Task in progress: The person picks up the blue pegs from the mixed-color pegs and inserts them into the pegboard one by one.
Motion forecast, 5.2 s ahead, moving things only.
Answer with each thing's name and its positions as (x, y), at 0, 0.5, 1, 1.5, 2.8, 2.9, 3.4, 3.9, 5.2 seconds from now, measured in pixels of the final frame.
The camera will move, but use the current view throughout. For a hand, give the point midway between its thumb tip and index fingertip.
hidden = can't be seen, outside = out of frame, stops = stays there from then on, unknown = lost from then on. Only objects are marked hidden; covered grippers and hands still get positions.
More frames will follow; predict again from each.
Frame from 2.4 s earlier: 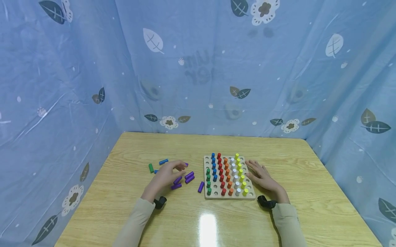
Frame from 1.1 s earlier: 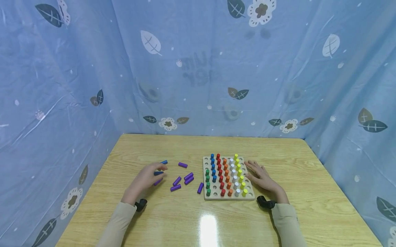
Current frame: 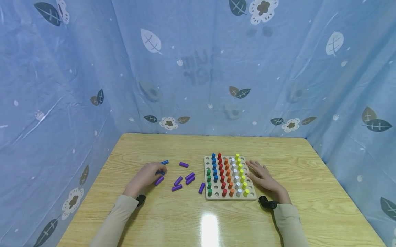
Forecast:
blue wooden peg: (160, 172) (164, 168) (174, 166) (186, 165) (201, 169) (202, 169) (207, 171) (212, 173) (216, 180)
left hand: (165, 175) (170, 171) (178, 167) (187, 167) (204, 171) (206, 171) (211, 173) (216, 175) (220, 183)

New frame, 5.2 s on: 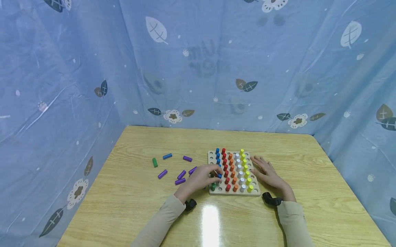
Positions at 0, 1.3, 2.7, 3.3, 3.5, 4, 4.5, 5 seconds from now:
left hand: (224, 179) (224, 182) (195, 165) (182, 161) (179, 160) (172, 158) (170, 157) (169, 158)

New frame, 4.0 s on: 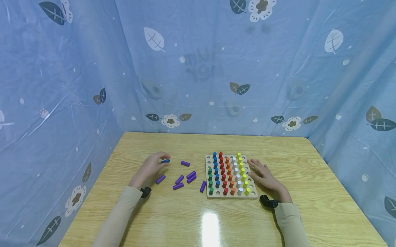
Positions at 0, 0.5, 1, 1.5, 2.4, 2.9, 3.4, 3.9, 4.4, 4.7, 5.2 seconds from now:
blue wooden peg: (165, 161) (165, 161) (165, 161) (166, 161) (168, 160) (172, 160) (176, 159) (181, 159) (184, 161) (186, 162) (191, 164)
left hand: (170, 162) (168, 162) (167, 162) (167, 162) (169, 161) (173, 163) (178, 160) (183, 161) (186, 164) (188, 164) (193, 167)

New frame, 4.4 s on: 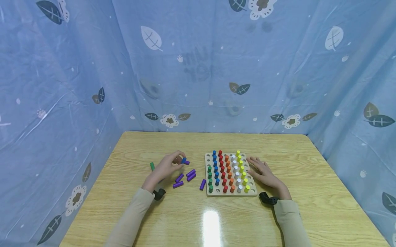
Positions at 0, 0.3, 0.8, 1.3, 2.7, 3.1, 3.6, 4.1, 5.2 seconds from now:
blue wooden peg: (184, 160) (186, 161) (190, 163) (197, 165) (211, 175) (215, 176) (217, 180) (218, 183) (218, 187)
left hand: (186, 163) (188, 163) (192, 166) (200, 167) (214, 177) (217, 180) (219, 183) (221, 186) (221, 190)

